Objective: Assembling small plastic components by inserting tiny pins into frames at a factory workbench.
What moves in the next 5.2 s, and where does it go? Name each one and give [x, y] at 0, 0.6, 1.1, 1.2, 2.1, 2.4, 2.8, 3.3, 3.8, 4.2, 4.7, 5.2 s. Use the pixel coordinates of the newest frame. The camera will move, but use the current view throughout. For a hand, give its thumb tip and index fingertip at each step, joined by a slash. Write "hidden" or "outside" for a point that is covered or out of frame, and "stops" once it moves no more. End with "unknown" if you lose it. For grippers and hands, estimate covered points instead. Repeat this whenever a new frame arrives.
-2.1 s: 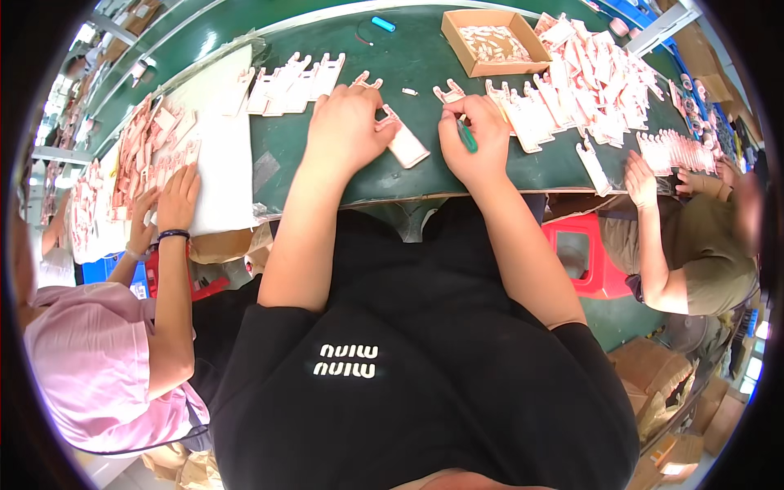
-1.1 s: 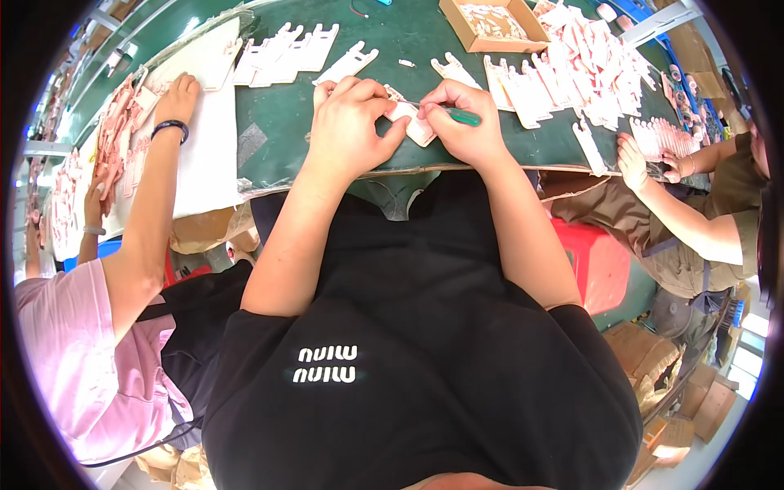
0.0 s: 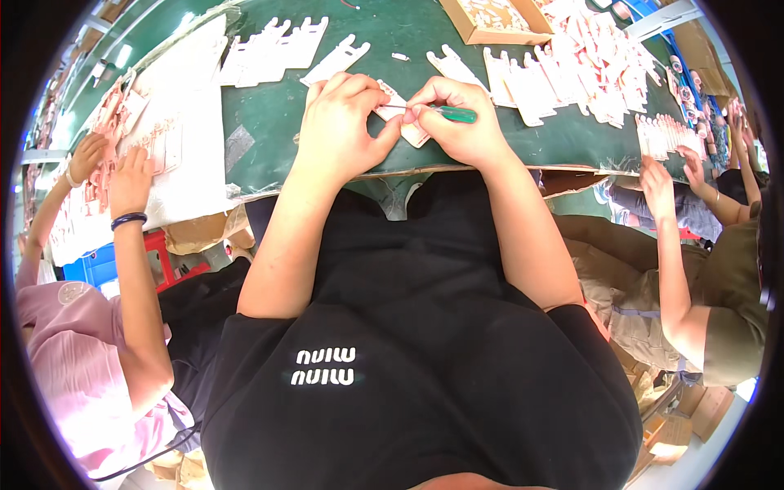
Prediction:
green-handled pick tool: [454, 114] [446, 122] [497, 126] [508, 123] [579, 132] [509, 111] [452, 112] [443, 121] [453, 114] [463, 109] [467, 105] [495, 104]
pink plastic frame: [404, 118] [402, 116] [511, 59] stops
pink plastic frame: hidden hidden hidden hidden hidden [371, 78] [431, 102] [430, 98] [433, 104] [435, 109] [438, 115] [458, 119]
pink plastic frame: hidden hidden hidden hidden hidden [345, 65] [398, 92] [399, 91] [421, 118] [423, 119] [415, 117] [429, 118]
pink plastic frame: hidden hidden hidden hidden hidden [310, 72] [364, 107] [390, 131] stops
pink plastic frame: hidden hidden hidden hidden hidden hidden hidden [296, 63] [354, 114] [363, 123] stops
pink plastic frame: hidden hidden hidden hidden hidden hidden hidden [257, 63] [257, 63] [278, 59] [332, 121] [336, 119]
pink plastic frame: hidden hidden hidden hidden hidden hidden hidden [230, 64] [230, 64] [230, 64] [230, 64] [247, 70]
left hand: [393, 120]/[383, 103] [387, 120]/[383, 105] [376, 103]/[387, 73] [398, 101]/[407, 64] [414, 50]/[398, 20] [374, 99]/[342, 68] [376, 119]/[378, 90] [307, 95]/[302, 83] [364, 144]/[367, 128] [322, 90]/[283, 69] [363, 172]/[348, 150] [295, 91]/[260, 79]
right hand: [416, 109]/[411, 113] [409, 120]/[411, 125] [484, 114]/[489, 107] [496, 114]/[499, 106] [558, 105]/[555, 109] [479, 85]/[473, 73] [422, 111]/[426, 85] [413, 125]/[414, 98] [424, 114]/[423, 97] [434, 107]/[430, 91] [437, 97]/[432, 88] [466, 88]/[461, 82]

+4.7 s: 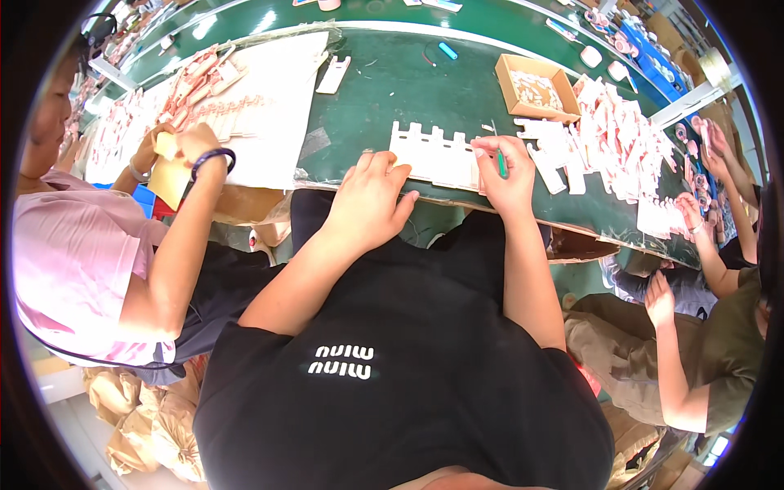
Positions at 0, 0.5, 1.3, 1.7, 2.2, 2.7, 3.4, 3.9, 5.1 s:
green-handled pick tool: [501, 163] [523, 167] [521, 164] [518, 164] [519, 165] [518, 157] [523, 163] [526, 167] [520, 77]
pink plastic frame: [478, 165] [492, 172] [490, 169] [487, 170] [490, 169] [490, 164] [506, 165] stops
pink plastic frame: [461, 162] [480, 161] stops
pink plastic frame: [333, 75] [341, 86] [394, 143] stops
pink plastic frame: hidden hidden [316, 77] [352, 101] [349, 129] [360, 144] [364, 142] [363, 143] [381, 138]
left hand: [410, 194]/[404, 173] [370, 118]/[345, 98] [371, 73]/[338, 55] [394, 114]/[374, 113] [364, 148]/[352, 131] [364, 154]/[356, 133] [400, 181]/[368, 120] [391, 158]/[359, 116] [415, 30]/[423, 34]
right hand: [480, 152]/[478, 144] [504, 150]/[500, 145] [502, 146]/[497, 143] [498, 148]/[493, 144] [501, 148]/[495, 145] [502, 142]/[496, 139] [539, 87]/[536, 72] [515, 168]/[525, 170] [516, 88]/[512, 69]

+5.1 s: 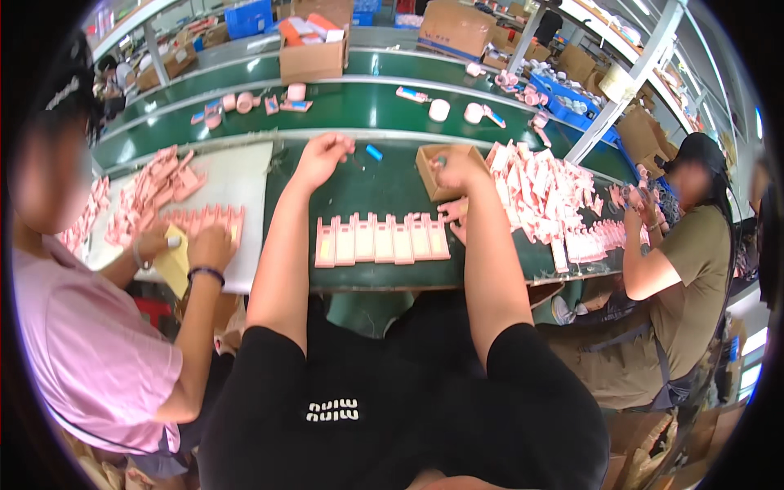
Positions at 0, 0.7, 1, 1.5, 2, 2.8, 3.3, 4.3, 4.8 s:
green-handled pick tool: [437, 164] [431, 184] [449, 171] [482, 146] [461, 159] [429, 178] [444, 165] [411, 187] [413, 178]
small cardboard box of pins: [443, 170] [443, 170] [442, 175] [438, 155] [439, 168] [426, 171] stops
handful of tiny pink pins: hidden hidden hidden hidden hidden hidden [437, 176] [383, 198] [380, 195]
left hand: [345, 141]/[351, 143] [361, 176]/[360, 180] [362, 174]/[361, 177] [367, 177]/[363, 179] [370, 181]/[365, 183] [373, 187]/[369, 190] [381, 175]/[387, 183] [379, 173]/[400, 180] [377, 170]/[398, 177]
right hand: [434, 175]/[430, 158] [430, 193]/[426, 186] [464, 168]/[476, 157] [473, 144]/[478, 138] [471, 154]/[481, 151] [423, 193]/[425, 180] [430, 173]/[438, 166] [400, 192]/[394, 185] [403, 183]/[397, 175]

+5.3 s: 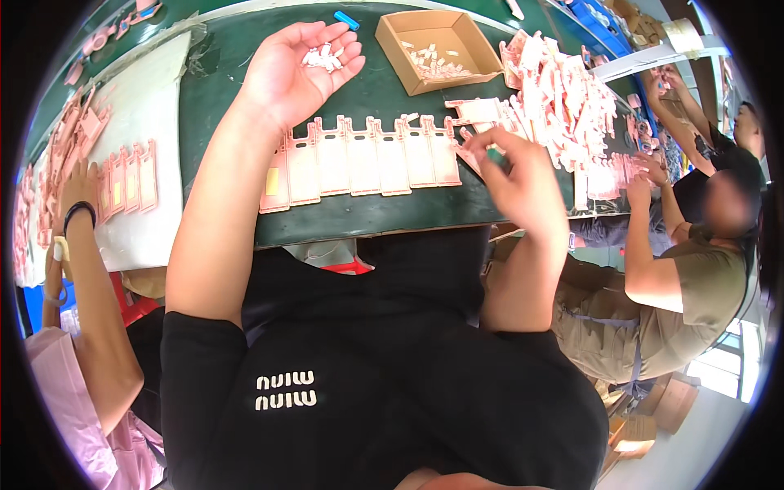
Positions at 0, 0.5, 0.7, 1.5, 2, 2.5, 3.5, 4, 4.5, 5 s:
green-handled pick tool: [495, 156] [499, 180] [503, 179] [481, 182] [486, 189] [488, 175] [488, 181] [485, 174] [490, 160] [457, 148]
pink plastic frame: [470, 154] [476, 153] [481, 151] [498, 144] [498, 144] [498, 144] hidden hidden hidden hidden
handful of tiny pink pins: [322, 58] [307, 56] [306, 55] [306, 56] [311, 57] [312, 57] [316, 59] [320, 61] [324, 63] [332, 66]
left hand: [320, 26]/[346, 28] [308, 25]/[327, 27] [310, 25]/[324, 29] [314, 27]/[325, 33] [317, 26]/[331, 31] [318, 25]/[333, 32] [325, 26]/[340, 32] [329, 27]/[347, 35] [332, 31]/[349, 38] [340, 32]/[359, 40]
right hand: [486, 154]/[479, 145] [495, 179]/[488, 150] [499, 178]/[494, 149] [468, 180]/[472, 170] [477, 189]/[476, 182] [484, 178]/[483, 169] [485, 184]/[484, 172] [489, 179]/[482, 172] [486, 162]/[480, 156] [452, 150]/[451, 140]

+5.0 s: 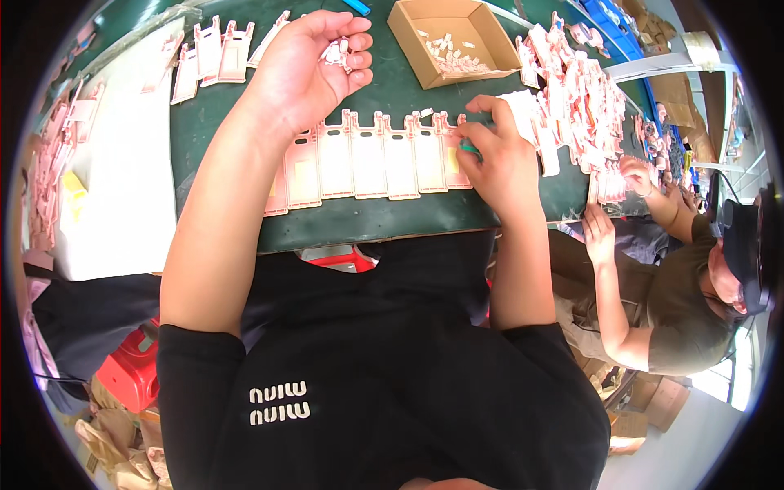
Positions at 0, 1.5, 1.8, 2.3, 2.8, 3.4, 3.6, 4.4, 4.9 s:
green-handled pick tool: [468, 146] [475, 120] [456, 154] [448, 151] [450, 157] [450, 114] [457, 113] [460, 123] [452, 126]
handful of tiny pink pins: [337, 54] [380, 78] [361, 59] [362, 64] [369, 69] [389, 84] [390, 86] [389, 84] [384, 83]
left hand: [347, 17]/[368, 27] [388, 28]/[423, 51] [363, 22]/[395, 30] [365, 23]/[399, 33] [372, 23]/[410, 41] [387, 23]/[427, 56] stops
right hand: [463, 148]/[463, 137] [446, 111]/[452, 96] [442, 146]/[443, 138] [434, 144]/[432, 135] [438, 150]/[431, 139] [412, 102]/[417, 87] [420, 98]/[423, 83] [426, 109]/[427, 94] [427, 115]/[430, 101]

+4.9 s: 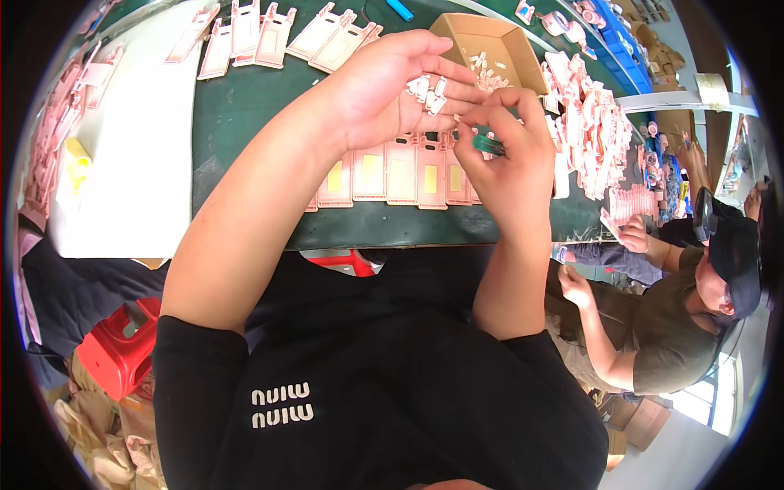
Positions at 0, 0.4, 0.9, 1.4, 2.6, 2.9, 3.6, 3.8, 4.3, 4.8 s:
green-handled pick tool: [488, 145] [455, 166] [451, 169] [483, 163] [441, 152] [422, 155] [432, 165] [478, 147] [495, 131] [472, 146]
handful of tiny pink pins: [428, 93] [405, 61] [407, 64] [425, 81] [391, 50] [391, 47] [403, 58] [426, 75] [428, 89] [410, 63]
left hand: [445, 39]/[469, 75] [405, 24]/[437, 38] [406, 25]/[439, 40] [423, 32]/[461, 57] [390, 9]/[425, 24] [385, 9]/[414, 19] [398, 14]/[438, 33] [424, 22]/[461, 53] [445, 29]/[473, 71] [413, 8]/[453, 39]
right hand: [464, 130]/[471, 118] [441, 162]/[444, 152] [441, 168]/[439, 159] [451, 140]/[454, 129] [426, 145]/[429, 135] [411, 157]/[414, 147] [422, 161]/[418, 146] [455, 119]/[455, 105] [470, 110]/[473, 95] [443, 123]/[447, 111]

